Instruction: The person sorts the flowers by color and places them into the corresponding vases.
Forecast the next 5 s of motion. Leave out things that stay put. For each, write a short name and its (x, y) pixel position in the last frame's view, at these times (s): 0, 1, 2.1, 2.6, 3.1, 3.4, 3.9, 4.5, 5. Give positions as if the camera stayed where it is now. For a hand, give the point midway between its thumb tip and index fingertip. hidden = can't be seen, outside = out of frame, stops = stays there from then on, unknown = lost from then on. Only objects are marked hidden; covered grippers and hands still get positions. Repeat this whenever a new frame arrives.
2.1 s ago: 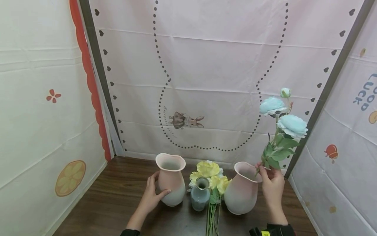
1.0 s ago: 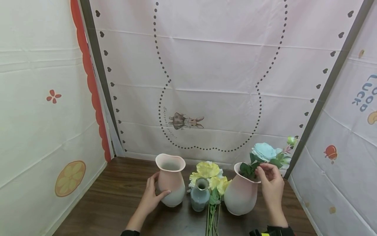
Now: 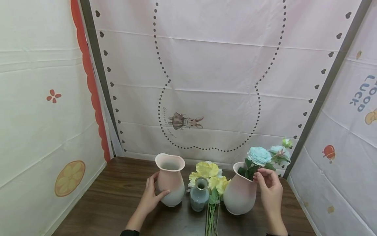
right hand: (250, 170) (245, 180) (231, 197) (221, 204) (216, 208) (215, 210) (214, 210) (212, 213) (212, 215)

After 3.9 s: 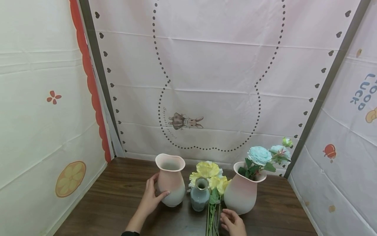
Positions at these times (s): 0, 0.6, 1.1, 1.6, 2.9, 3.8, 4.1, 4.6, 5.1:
yellow flower: (219, 186) (219, 186) (219, 186) (219, 186) (219, 183) (221, 182) (221, 180) (222, 174) (221, 171)

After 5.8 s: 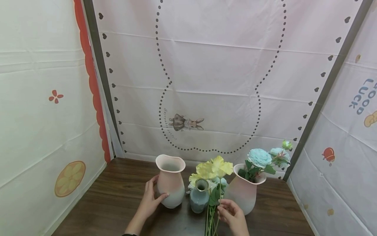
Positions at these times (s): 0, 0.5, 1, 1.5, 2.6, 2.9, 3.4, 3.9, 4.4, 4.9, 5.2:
yellow flower: (220, 168) (220, 164) (219, 158) (220, 153) (223, 143) (224, 141) (226, 136) (228, 128) (236, 127) (235, 131) (232, 135)
right hand: (211, 202) (210, 198) (210, 192) (210, 187) (211, 177) (212, 174) (213, 170) (214, 164) (216, 160) (215, 164) (213, 166)

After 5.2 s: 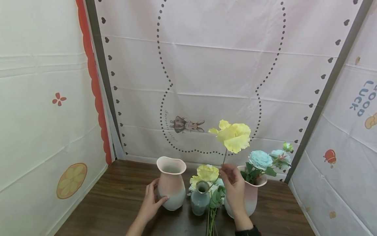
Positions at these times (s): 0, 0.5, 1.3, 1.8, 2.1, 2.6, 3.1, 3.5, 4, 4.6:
yellow flower: (232, 137) (228, 143) (221, 145) (201, 176) (207, 193) stops
right hand: (214, 167) (210, 169) (206, 171) (206, 172) (208, 175) (210, 179) (213, 188) (212, 193) (212, 198) (210, 204)

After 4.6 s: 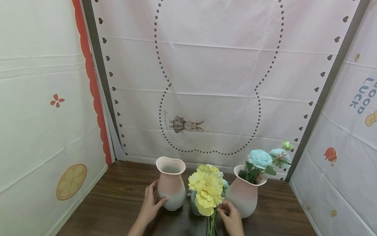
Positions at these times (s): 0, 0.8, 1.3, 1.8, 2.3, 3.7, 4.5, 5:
right hand: (210, 204) (208, 213) (208, 218) (206, 219) (207, 219) (201, 209) unknown

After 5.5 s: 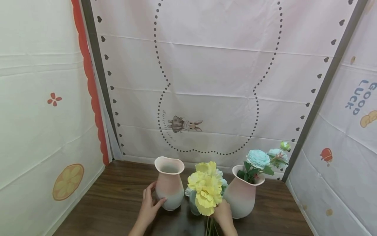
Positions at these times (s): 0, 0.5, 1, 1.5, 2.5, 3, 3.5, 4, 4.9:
yellow flower: (206, 168) (210, 161) (214, 151) (225, 137) (251, 130) (247, 148) (232, 154) (226, 156) (225, 159)
right hand: (202, 204) (206, 198) (210, 189) (215, 182) (217, 164) (212, 167) (207, 171) (206, 172) (205, 177)

